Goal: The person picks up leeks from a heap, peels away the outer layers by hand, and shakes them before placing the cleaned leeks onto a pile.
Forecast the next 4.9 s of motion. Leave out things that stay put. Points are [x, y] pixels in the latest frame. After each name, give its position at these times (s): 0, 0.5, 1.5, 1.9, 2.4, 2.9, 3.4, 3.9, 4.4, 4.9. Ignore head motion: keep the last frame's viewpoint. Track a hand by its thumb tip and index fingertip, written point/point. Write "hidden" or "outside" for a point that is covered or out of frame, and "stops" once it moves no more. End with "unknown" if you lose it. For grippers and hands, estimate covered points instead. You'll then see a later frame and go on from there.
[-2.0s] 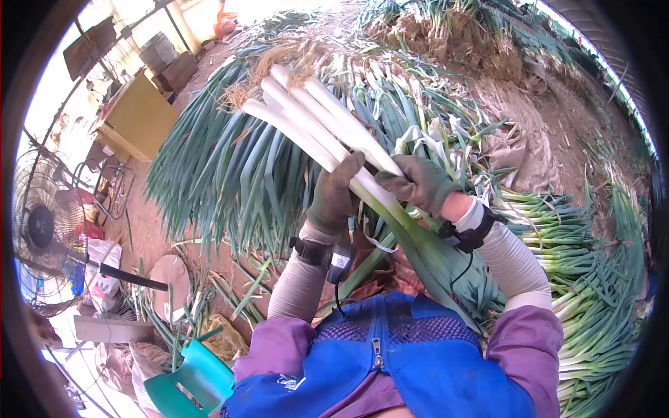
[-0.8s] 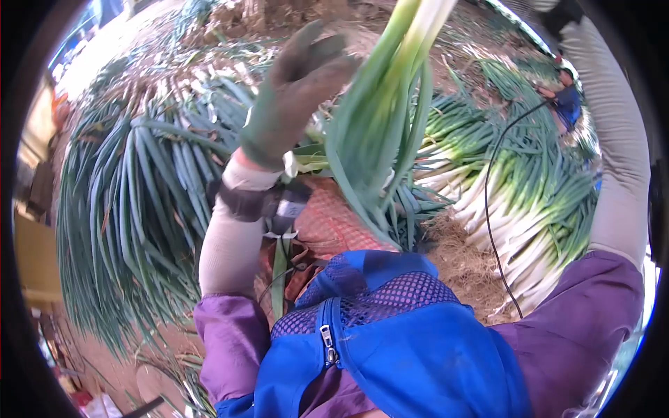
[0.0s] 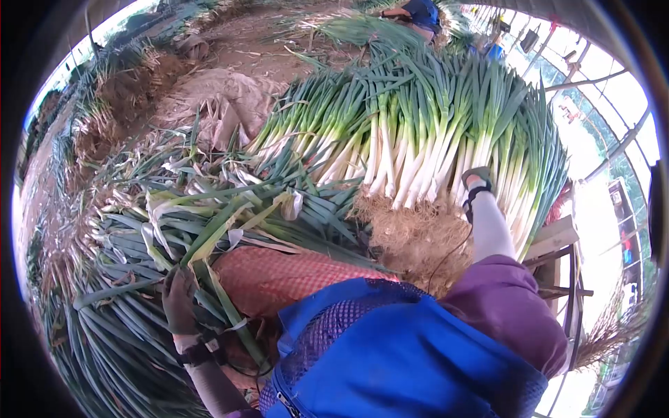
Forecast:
bunch of leeks: [484, 144] [441, 128] hidden hidden hidden hidden hidden hidden hidden hidden
bunch of leeks: hidden hidden [201, 197] [221, 208] [210, 193] [172, 159] [144, 294] [155, 307] [165, 319] [166, 313]
left hand: [177, 275]/[180, 267] [186, 276]/[186, 269] [194, 215]/[190, 212] [199, 225]/[197, 226] [198, 229]/[197, 229] [209, 254]/[203, 238] [148, 296]/[159, 281] [155, 310]/[162, 287] [155, 332]/[152, 320] [148, 326]/[145, 314]
right hand: [469, 166]/[480, 165] [432, 125]/[444, 119] [220, 233]/[225, 235] [226, 209]/[226, 198] [216, 202]/[218, 186] [157, 163]/[149, 149] [145, 292]/[140, 275] [169, 269]/[146, 249] [174, 271]/[172, 281] [159, 261]/[158, 265]

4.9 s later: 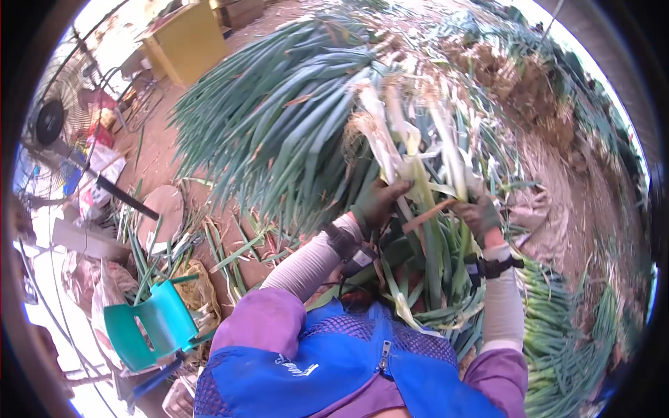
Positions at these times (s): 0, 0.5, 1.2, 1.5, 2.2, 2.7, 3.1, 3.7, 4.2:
bunch of leeks: [423, 207] [426, 217] [430, 225] [441, 226] [431, 234] [428, 232] [421, 239] [440, 226] [437, 216]
left hand: [409, 182]/[415, 176] [393, 189]/[396, 186] [415, 197]/[415, 198] [418, 186]/[423, 188] [412, 210]/[420, 200] [420, 207]/[423, 203] [411, 216]/[419, 214] [408, 164]/[425, 167] [416, 216]/[420, 201]
right hand: [461, 197]/[454, 192] [475, 210]/[474, 203] [435, 218]/[434, 211] [450, 236]/[439, 231] [494, 144]/[500, 145] [428, 215]/[429, 204] [464, 169]/[465, 169] [413, 237]/[442, 195] [429, 215]/[444, 179]

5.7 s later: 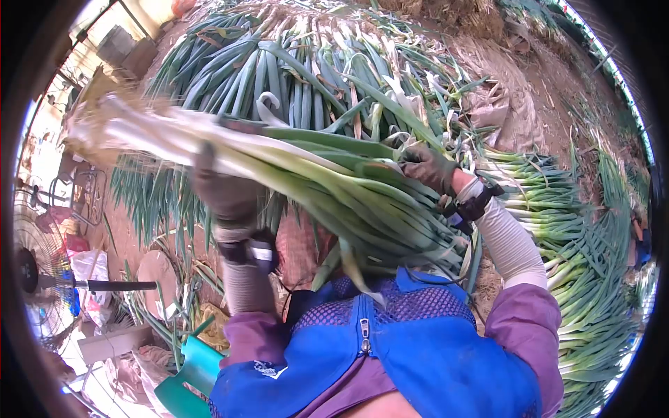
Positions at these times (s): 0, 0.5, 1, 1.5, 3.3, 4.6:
bunch of leeks: [282, 169] [29, 247] [356, 219] [381, 198] [380, 177] [330, 190]
right hand: [403, 167]/[401, 167] [414, 154]/[412, 153] [480, 80]/[433, 64] [433, 125]/[416, 118] [411, 132]/[410, 137] [437, 117]/[424, 100]

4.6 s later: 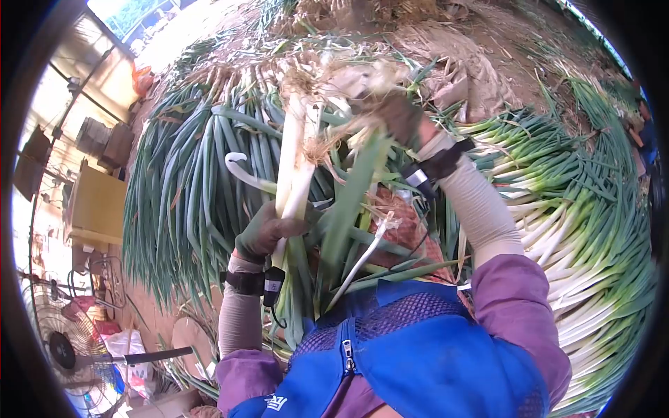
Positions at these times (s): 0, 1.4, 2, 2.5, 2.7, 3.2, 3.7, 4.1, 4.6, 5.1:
bunch of leeks: [289, 222] [305, 231] [312, 240] [314, 240] [309, 241] [303, 243] [273, 259] [265, 255] [254, 261] [115, 262]
left hand: [303, 227]/[309, 215] [315, 224]/[302, 213] [327, 229]/[311, 218] [330, 230]/[315, 221] [326, 231]/[312, 219] [316, 232]/[305, 219] [291, 250]/[285, 231] [258, 226]/[258, 205] [256, 245]/[260, 226] [65, 241]/[61, 221]
right hand: [362, 122]/[346, 112] [294, 88]/[284, 80] [313, 181]/[321, 176] [326, 185]/[327, 191] [328, 153]/[324, 159] [307, 153]/[301, 133] [327, 109]/[315, 95] [248, 209]/[244, 198] [242, 171]/[227, 168] [304, 315]/[288, 302]

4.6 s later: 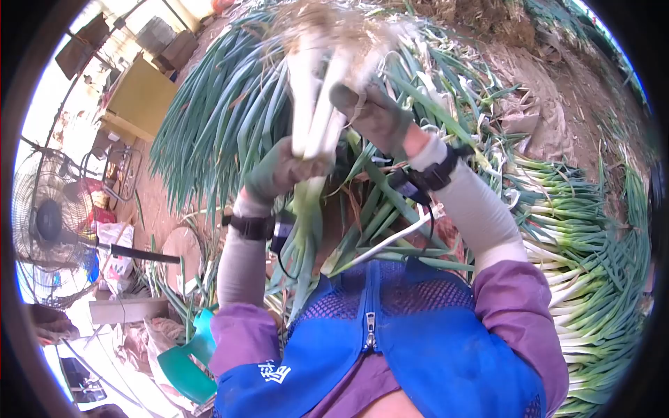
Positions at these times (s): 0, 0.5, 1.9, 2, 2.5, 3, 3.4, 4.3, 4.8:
bunch of leeks: [310, 180] [156, 130] hidden [583, 407] [564, 396] hidden hidden hidden hidden
bunch of leeks: hidden hidden hidden hidden hidden hidden [498, 170] [480, 151] [447, 155]
left hand: [320, 164]/[327, 150] [110, 88]/[115, 69] [440, 116]/[454, 108] [459, 142]/[466, 138] [450, 182]/[454, 179] [436, 187]/[438, 187] [420, 171]/[422, 175] [454, 153]/[455, 151] [434, 129]/[430, 125]
right hand: [343, 88]/[324, 81] [324, 259]/[312, 240] unknown

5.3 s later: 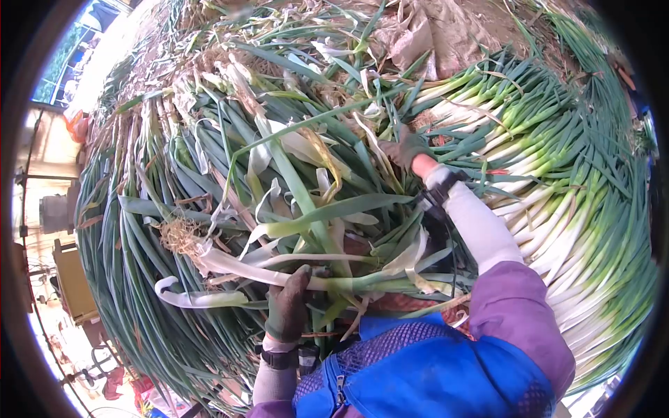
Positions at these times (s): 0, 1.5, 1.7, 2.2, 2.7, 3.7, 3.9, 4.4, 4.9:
bunch of leeks: [326, 283] [294, 352] [294, 350] [293, 386] [313, 371] [300, 311] [311, 308] [315, 345] [176, 340]
left hand: [304, 272]/[315, 266] [267, 329]/[255, 306] [266, 336]/[266, 315] [301, 386]/[299, 368] [314, 363]/[321, 341] [274, 297]/[286, 276] [292, 291]/[300, 273] [317, 298]/[325, 282] [117, 351]/[114, 329]
right hand: [378, 149]/[382, 144] [211, 332]/[215, 294] [133, 313]/[121, 269] [265, 385]/[223, 354] [157, 267]/[122, 245] [458, 229]/[443, 197] [102, 145]/[87, 87] [88, 266]/[82, 228] [439, 217]/[440, 198]

